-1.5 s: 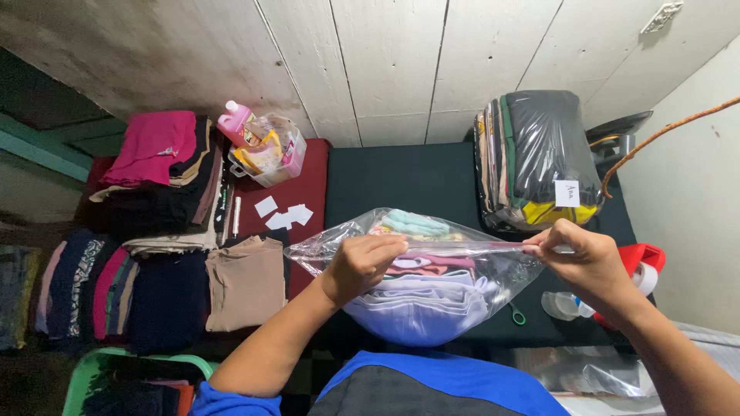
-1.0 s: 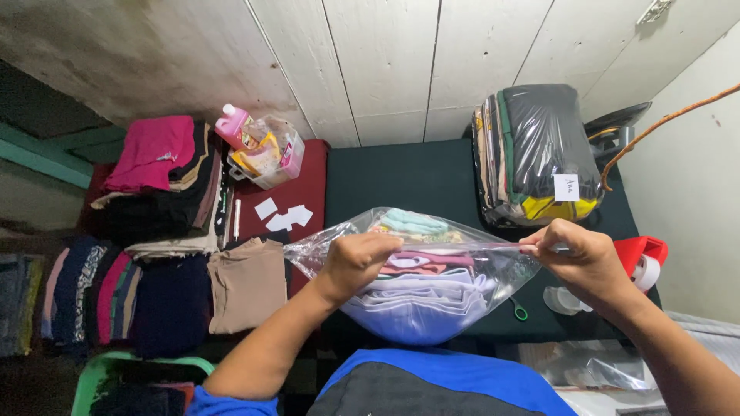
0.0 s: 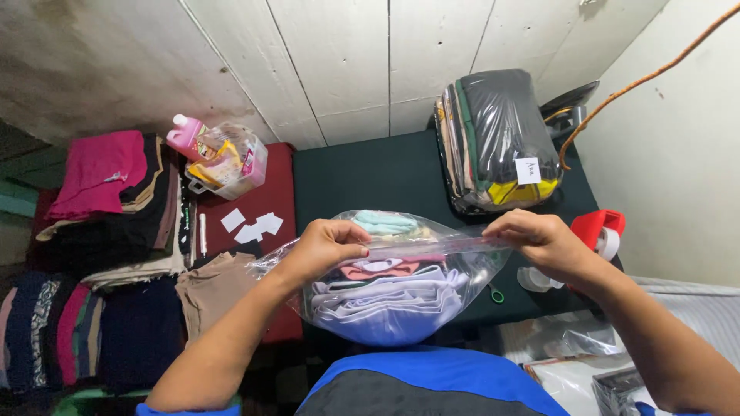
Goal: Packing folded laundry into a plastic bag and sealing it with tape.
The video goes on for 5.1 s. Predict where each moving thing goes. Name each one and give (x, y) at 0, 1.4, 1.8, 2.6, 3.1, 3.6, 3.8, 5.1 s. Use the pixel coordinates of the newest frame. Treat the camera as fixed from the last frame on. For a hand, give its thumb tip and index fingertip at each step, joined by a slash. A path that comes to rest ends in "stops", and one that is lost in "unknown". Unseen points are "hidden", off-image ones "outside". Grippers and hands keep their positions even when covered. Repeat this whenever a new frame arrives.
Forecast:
left hand: (365, 252)/(370, 242) (369, 254)/(374, 241) (368, 253)/(376, 236) (353, 257)/(371, 240) (347, 255)/(359, 254) (353, 264)/(353, 255) (356, 263)/(351, 254) (355, 264)/(357, 262)
right hand: (504, 241)/(491, 238) (480, 255)/(472, 236) (486, 249)/(483, 247) (485, 248)/(478, 245) (487, 248)/(478, 245) (486, 245)/(481, 245) (485, 245)/(480, 244) (482, 254)/(479, 247)

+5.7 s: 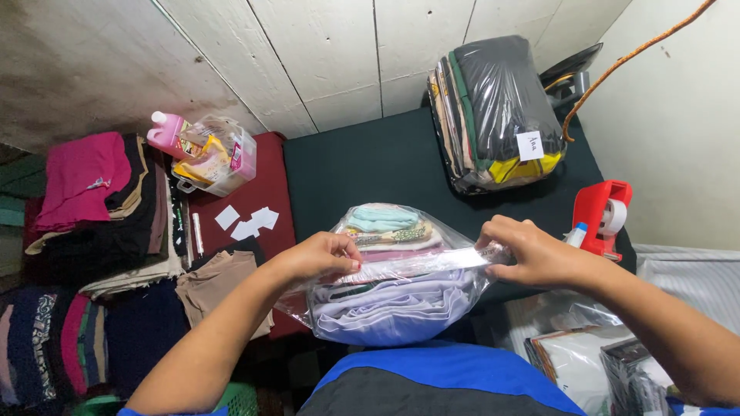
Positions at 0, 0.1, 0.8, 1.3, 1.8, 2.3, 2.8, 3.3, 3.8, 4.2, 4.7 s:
left hand: (358, 267)/(358, 268) (358, 268)/(355, 268) (352, 270)/(350, 267) (343, 278)/(356, 275) (354, 295)/(354, 275) (351, 287)/(351, 278) (351, 284)/(352, 277) (349, 280)/(352, 278) (349, 278)/(355, 282) (352, 278)/(355, 284) (356, 278)/(357, 283)
right hand: (488, 272)/(484, 249) (491, 272)/(482, 252) (493, 272)/(475, 256) (492, 269)/(475, 257) (492, 270)/(480, 260) (489, 267)/(478, 260) (489, 266)/(483, 259) (481, 258)/(479, 254) (481, 254)/(469, 247) (482, 255)/(463, 243) (468, 276)/(451, 247)

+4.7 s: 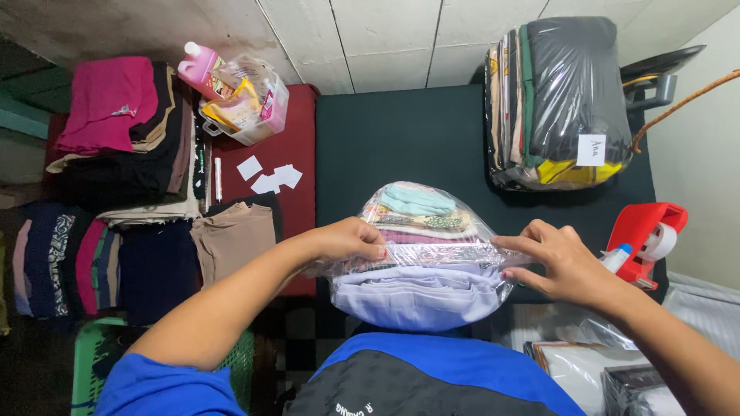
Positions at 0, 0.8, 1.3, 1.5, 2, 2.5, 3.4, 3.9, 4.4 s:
left hand: (383, 256)/(383, 261) (381, 261)/(384, 253) (347, 263)/(359, 250) (319, 260)/(329, 255) (368, 265)/(379, 255) (373, 270)/(379, 251) (374, 271)/(387, 244) (377, 264)/(385, 250) (376, 267)/(382, 256)

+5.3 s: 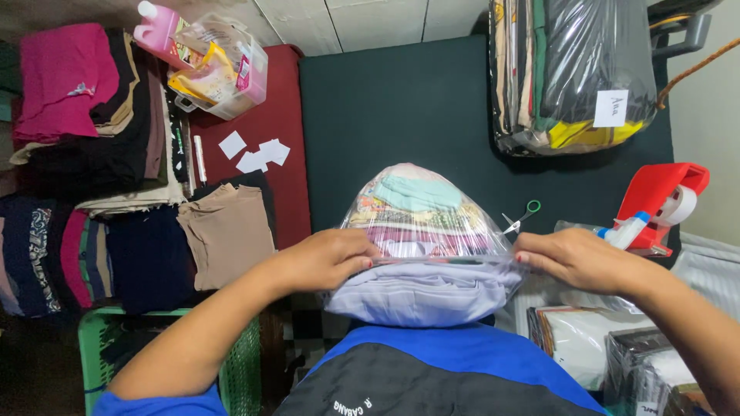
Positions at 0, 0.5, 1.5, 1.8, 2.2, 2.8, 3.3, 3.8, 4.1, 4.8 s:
clear plastic bag of folded pastel laundry: (422, 248) (424, 249) (422, 242) (425, 244) (419, 243) (422, 242) (415, 244) (412, 251) (406, 240) (394, 242)
left hand: (371, 264)/(376, 258) (376, 261)/(378, 254) (372, 242)/(372, 245) (367, 248)/(363, 247) (356, 252)/(348, 260) (365, 246)/(362, 253) (364, 239)/(360, 249) (367, 240)/(366, 247) (353, 230)/(354, 236) (340, 228)/(341, 235)
right hand: (522, 261)/(520, 256) (505, 259)/(522, 255) (503, 239)/(509, 259) (505, 243)/(515, 260) (503, 247)/(514, 267) (496, 241)/(524, 261) (498, 248)/(512, 245) (485, 286)/(485, 248) (732, 230)/outside (689, 241)/(688, 235)

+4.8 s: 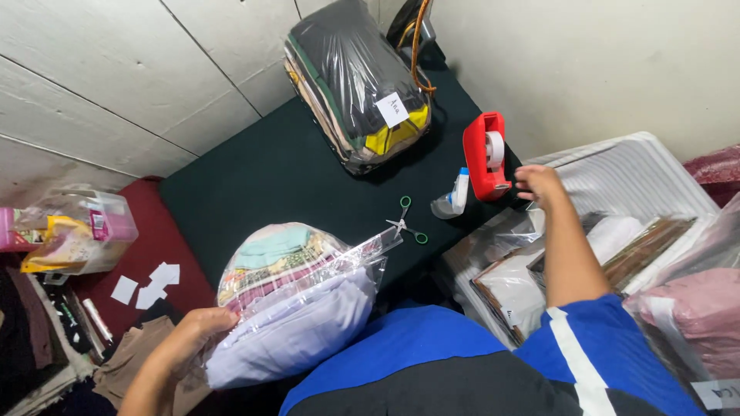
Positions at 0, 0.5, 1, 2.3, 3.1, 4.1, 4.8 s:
strip of clear tape: hidden (501, 188) (495, 190) (493, 190) (255, 303) (247, 309) (264, 299)
left hand: (232, 319)/(239, 324) (232, 323)/(239, 332) (227, 326)/(236, 335) (235, 321)/(241, 325) (249, 316)/(253, 322) stops
right hand: (521, 173)/(520, 169) (498, 181)/(498, 183) (506, 186)/(499, 183) (500, 183)/(500, 190) (268, 303)/(270, 299) (263, 311)/(255, 308) (270, 303)/(259, 272)

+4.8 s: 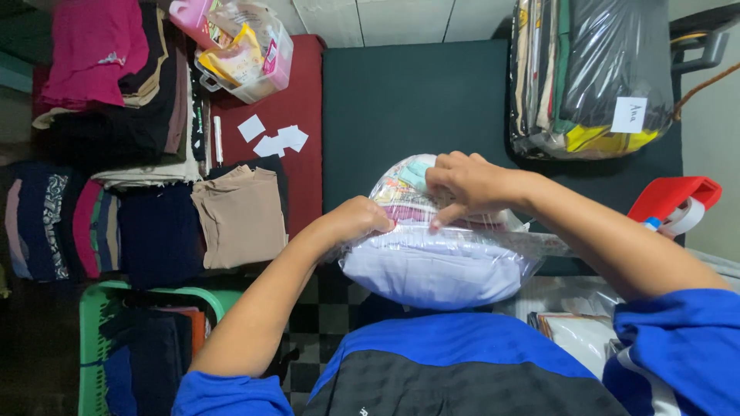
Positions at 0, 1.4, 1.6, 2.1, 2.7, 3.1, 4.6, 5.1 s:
clear plastic bag of folded pastel laundry: (434, 235) (439, 234) (423, 235) (400, 239) (402, 239) (404, 236) (423, 242) (423, 240)
strip of clear tape: hidden hidden hidden (655, 241) (650, 252) (641, 261) (465, 231) (464, 225)
left hand: (389, 228)/(380, 235) (390, 221)/(387, 227) (377, 215)/(374, 222) (352, 216)/(350, 226) (353, 217)/(355, 227) (349, 218)/(349, 224) (376, 232)/(379, 237) (375, 229)/(376, 234)
right hand: (438, 232)/(437, 195) (545, 194)/(565, 149) outside (660, 237)/(652, 238) (655, 259)/(650, 256) (640, 264)/(635, 263) (476, 244)/(473, 236) (473, 237)/(459, 189)

